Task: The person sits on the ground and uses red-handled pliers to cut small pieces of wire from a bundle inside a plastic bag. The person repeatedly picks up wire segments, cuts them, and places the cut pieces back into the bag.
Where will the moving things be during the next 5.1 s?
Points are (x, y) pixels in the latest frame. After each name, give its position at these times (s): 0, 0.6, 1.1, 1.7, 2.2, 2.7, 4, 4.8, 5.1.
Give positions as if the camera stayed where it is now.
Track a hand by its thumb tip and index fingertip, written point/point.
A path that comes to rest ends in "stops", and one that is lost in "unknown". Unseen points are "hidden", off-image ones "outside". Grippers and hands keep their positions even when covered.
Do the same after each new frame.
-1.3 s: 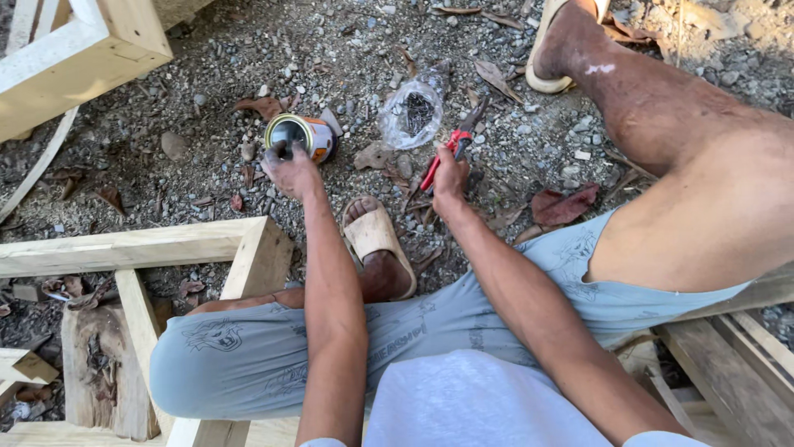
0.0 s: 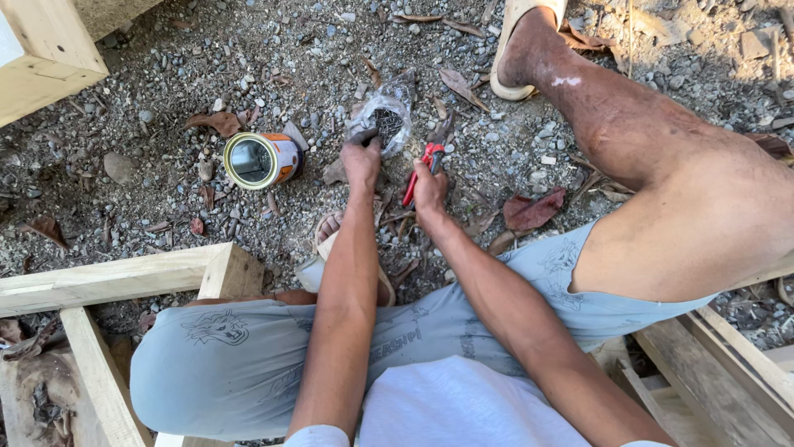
red-handled pliers: (432, 153) (422, 154) (404, 155) (408, 154) (429, 143) (434, 154) (429, 147) (403, 155) (398, 155)
left hand: (376, 138)/(374, 130) (382, 131)/(380, 127) (397, 128)/(396, 125) (399, 132)/(399, 129) (422, 120)/(422, 118) (258, 143)/(252, 142) (387, 128)/(381, 125) (392, 133)/(387, 121) (392, 137)/(385, 124)
right hand: (417, 160)/(413, 170) (409, 163)/(410, 173) (396, 177)/(394, 181) (402, 173)/(394, 178) (415, 158)/(405, 167) (422, 157)/(416, 169) (416, 165)/(414, 165) (396, 176)/(397, 177) (392, 181)/(394, 179)

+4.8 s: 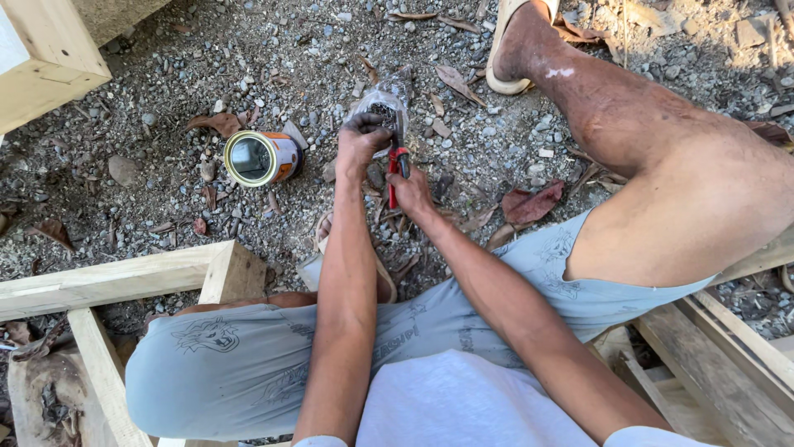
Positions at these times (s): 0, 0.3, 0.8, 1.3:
red-handled pliers: (397, 154) (392, 154) (398, 151) (418, 144)
left hand: (386, 131)/(381, 120) (385, 136)/(378, 123) (393, 130)/(389, 121) (416, 119)/(414, 110)
right hand: (391, 175)/(392, 177) (387, 181)/(389, 178) (389, 170)/(385, 174) (405, 156)/(398, 164)

